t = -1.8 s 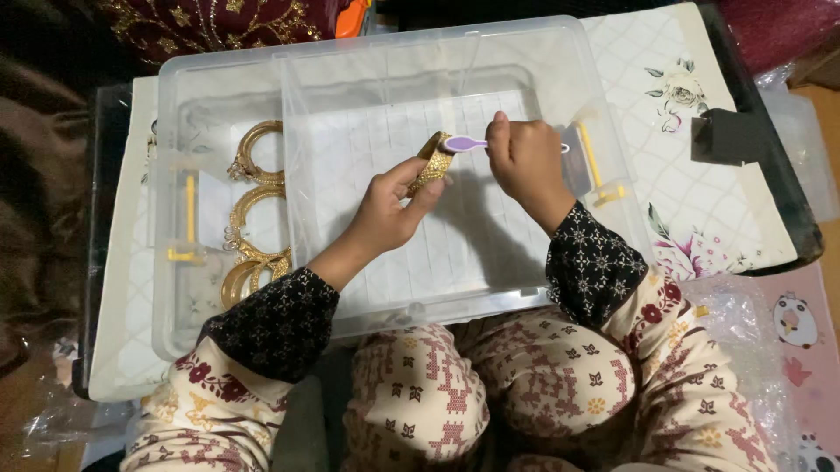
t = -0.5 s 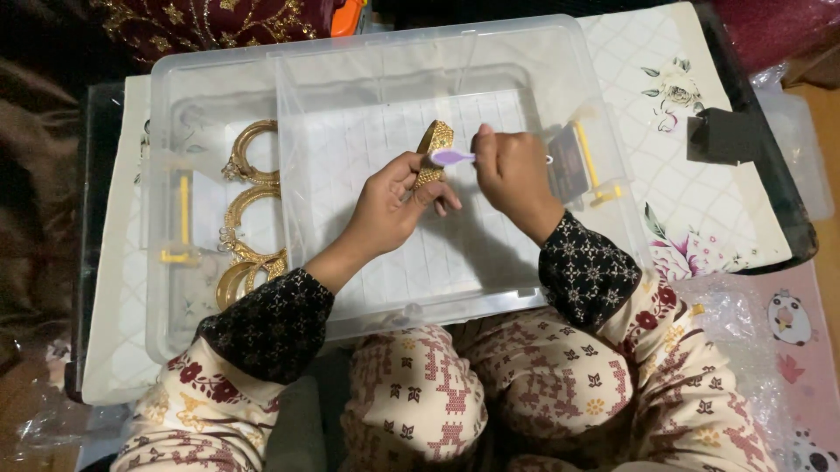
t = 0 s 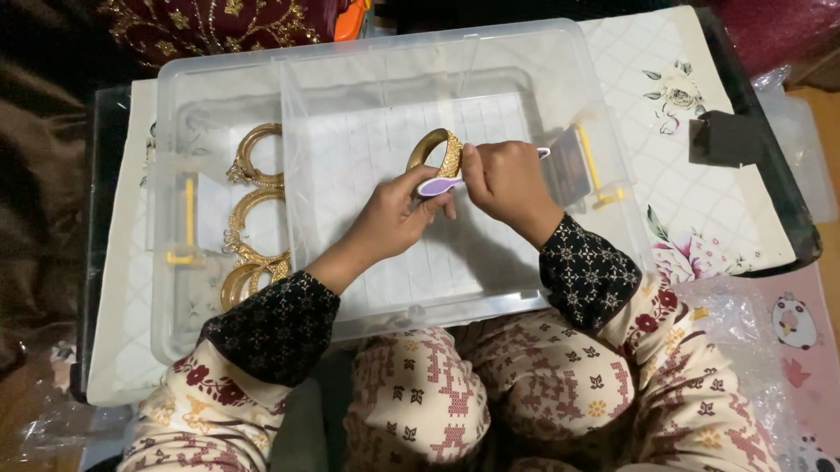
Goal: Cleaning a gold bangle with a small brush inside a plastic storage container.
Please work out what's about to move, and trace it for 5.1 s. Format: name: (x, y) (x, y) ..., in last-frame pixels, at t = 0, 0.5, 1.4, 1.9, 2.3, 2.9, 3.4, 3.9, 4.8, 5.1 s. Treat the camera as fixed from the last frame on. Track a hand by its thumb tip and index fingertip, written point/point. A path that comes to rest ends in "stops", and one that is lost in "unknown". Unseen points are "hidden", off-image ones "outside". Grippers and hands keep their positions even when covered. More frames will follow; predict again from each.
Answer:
wide textured gold bangle: (437, 156) (435, 158) (416, 144) (409, 145) (416, 158) (413, 160) (422, 171) (427, 173) (426, 169) (429, 164)
purple and white toothbrush: (478, 172) (481, 173) (499, 145) (487, 147) (469, 175) (474, 175) (491, 152) (490, 161) (478, 183) (497, 145)
left hand: (447, 197)/(452, 185) (444, 195)/(451, 182) (425, 167)/(432, 141) (409, 158)/(434, 164) (436, 191)/(436, 204) (428, 212)/(431, 210) (423, 224)/(432, 217) (425, 227)/(432, 222) (428, 234)/(432, 223) (439, 190)/(434, 220)
right hand: (465, 146)/(485, 187) (469, 152)/(489, 185) (493, 116)/(497, 160) (478, 124)/(484, 171) (457, 148)/(469, 196) (461, 149)/(480, 190) (492, 124)/(499, 172) (484, 134)/(496, 178) (463, 163)/(490, 195) (502, 122)/(493, 176)

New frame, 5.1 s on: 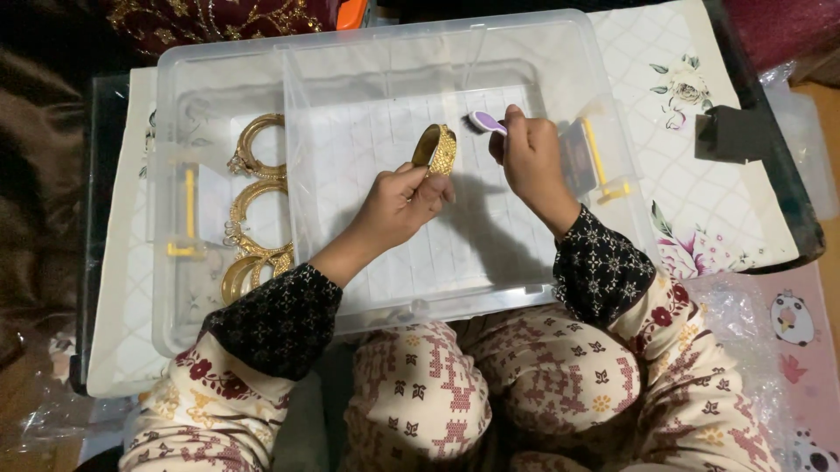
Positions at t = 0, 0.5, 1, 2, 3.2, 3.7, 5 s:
wide textured gold bangle: (436, 152) (421, 147) (441, 163) (437, 166) (440, 176) (438, 167) (435, 164)
purple and white toothbrush: (505, 134) (504, 136) (502, 135) (491, 169) (502, 160) (495, 170) (495, 167)
left hand: (445, 180)/(439, 211) (428, 180)/(449, 168) (441, 206)/(462, 190) (449, 207)/(470, 174) (421, 173)/(476, 173) (419, 177)/(472, 182) (449, 192)/(444, 214)
right hand: (511, 109)/(500, 166) (503, 114)/(501, 166) (505, 112)/(495, 166) (476, 154)/(504, 183) (485, 145)/(513, 173) (475, 153)/(504, 179) (482, 149)/(508, 181)

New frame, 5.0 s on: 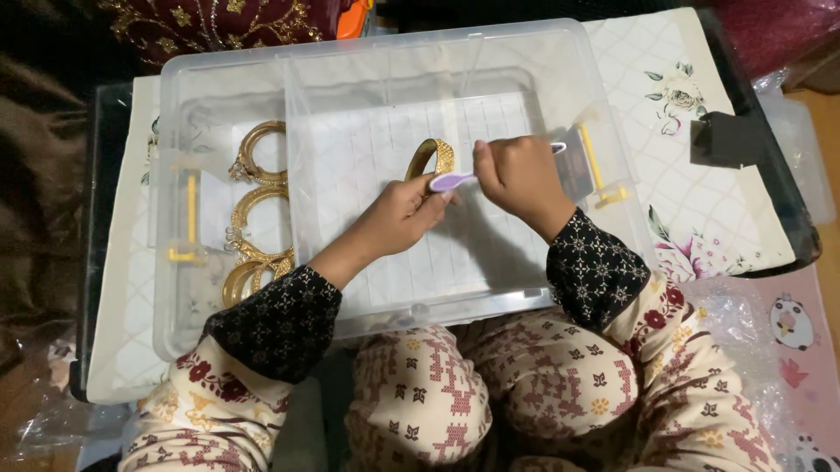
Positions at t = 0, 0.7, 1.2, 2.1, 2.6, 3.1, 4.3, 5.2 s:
wide textured gold bangle: (432, 164) (435, 173) (441, 181) (437, 162) stops
purple and white toothbrush: (491, 168) (501, 154) (501, 152) (499, 152) (501, 152) (497, 158) (496, 148) (495, 161)
left hand: (446, 192)/(441, 214) (451, 197)/(439, 223) (456, 206)/(433, 233) (439, 181)/(466, 182) (450, 204)/(457, 226) (436, 181)/(443, 198) (449, 191)/(442, 217) (451, 196)/(461, 203)
right hand: (478, 150)/(504, 182) (495, 131)/(510, 176) (496, 126)/(503, 172) (493, 127)/(499, 174) (495, 123)/(507, 171) (492, 131)/(496, 176) (493, 126)/(494, 175) (486, 133)/(494, 176)

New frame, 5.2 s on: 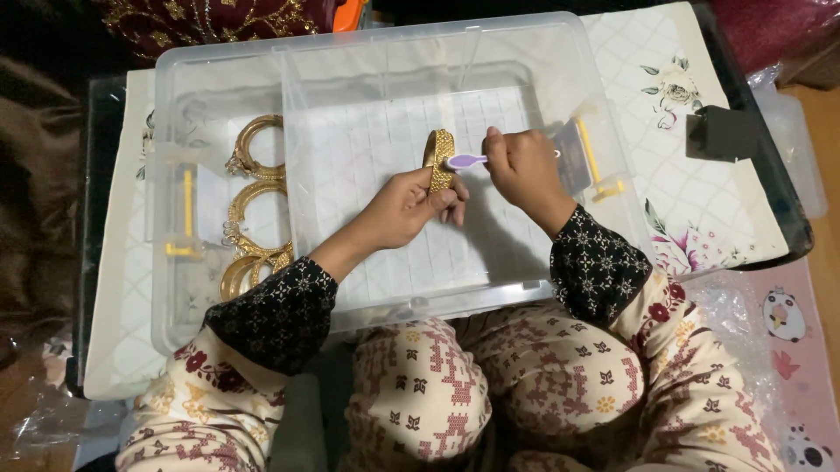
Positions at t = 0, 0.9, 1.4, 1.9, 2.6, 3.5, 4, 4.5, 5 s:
wide textured gold bangle: (440, 163) (437, 165) (443, 166) (438, 165) (446, 152) (443, 160) (457, 163) (439, 154) (431, 165)
purple and white toothbrush: (497, 159) (503, 147) (504, 143) (503, 148) (492, 168) (504, 141) (502, 156) stops
left hand: (453, 193)/(463, 200) (454, 196)/(446, 213) (457, 205)/(444, 219) (453, 202)/(441, 218) (455, 194)/(456, 205) (450, 193)/(452, 210) (464, 203)/(459, 213) (446, 179)/(451, 197) (442, 197)/(438, 203)
right hand: (489, 130)/(496, 174) (499, 121)/(504, 167) (503, 121)/(507, 170) (501, 123)/(499, 172) (481, 142)/(500, 182) (505, 117)/(503, 167) (493, 105)/(453, 145) (498, 117)/(503, 153) (491, 132)/(506, 169)

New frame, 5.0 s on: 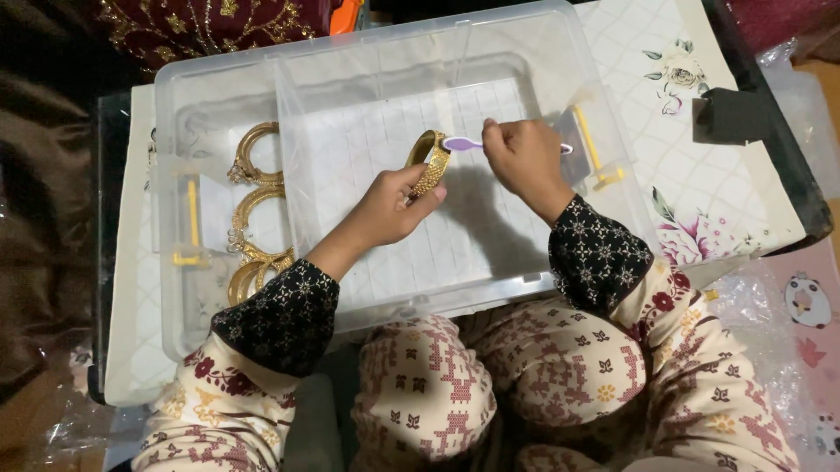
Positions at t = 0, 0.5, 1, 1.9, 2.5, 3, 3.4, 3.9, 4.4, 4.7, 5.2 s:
wide textured gold bangle: (427, 164) (398, 139) (414, 141) (433, 144) (434, 135) (430, 131) (448, 156) (452, 182) (412, 143) (416, 148) (414, 152)
purple and white toothbrush: (500, 146) (477, 156) (461, 180) (516, 137) (508, 138) (473, 181) (467, 192) (466, 197) (457, 199) (463, 199) (472, 180)
left hand: (439, 194)/(436, 200) (390, 141)/(399, 152) (406, 145)/(409, 156) (425, 150)/(425, 162) (422, 145)/(422, 161) (422, 153)/(417, 155) (443, 171)/(416, 129) (449, 191)/(451, 149) (417, 163)/(415, 105) (437, 172)/(425, 106) (433, 178)/(422, 115)
right hand: (487, 128)/(504, 165) (463, 137)/(478, 188) (437, 173)/(457, 203) (460, 130)/(481, 134) (467, 128)/(487, 140) (452, 158)/(471, 202) (451, 167)/(467, 201) (448, 169)/(466, 207) (435, 190)/(462, 224) (440, 178)/(462, 222) (441, 172)/(463, 196)

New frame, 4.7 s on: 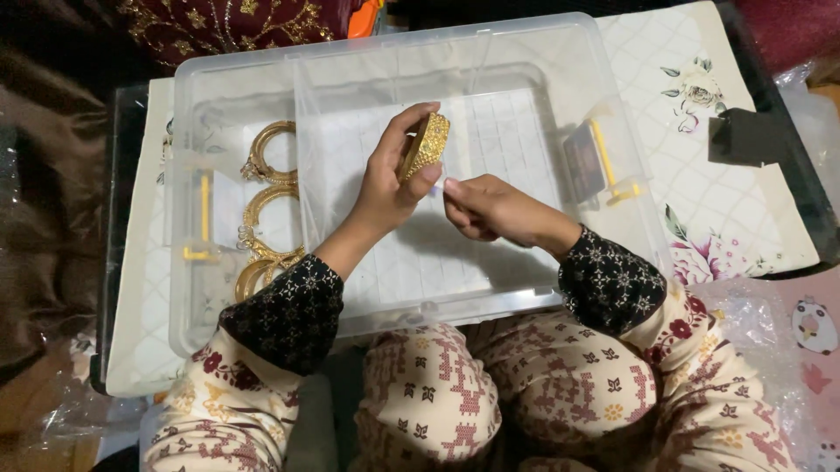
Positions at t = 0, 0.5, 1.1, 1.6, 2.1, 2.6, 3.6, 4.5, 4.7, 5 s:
wide textured gold bangle: (424, 147) (422, 151) (425, 153) (424, 146) (426, 165) (437, 161) (428, 142) (434, 150) (439, 152) (430, 146)
purple and white toothbrush: (470, 199) (481, 180) (470, 200) (481, 172) (510, 150) (500, 162) (468, 199) (485, 211) (500, 200) (465, 200)
left hand: (444, 172)/(435, 106) (440, 177)/(432, 115) (445, 179)/(432, 111) (424, 160)/(424, 117) (430, 136)/(441, 139) (443, 142)/(445, 139) (429, 144)/(431, 122) (451, 170)/(440, 112) (461, 180)/(446, 113) (439, 162)/(433, 111)
right hand: (448, 178)/(469, 223) (450, 172)/(471, 196) (443, 182)/(468, 221) (445, 168)/(458, 175) (453, 141)/(470, 149) (464, 151)/(488, 171) (442, 189)/(467, 219) (457, 168)/(486, 204) (482, 146)/(506, 189) (443, 208)/(468, 223)

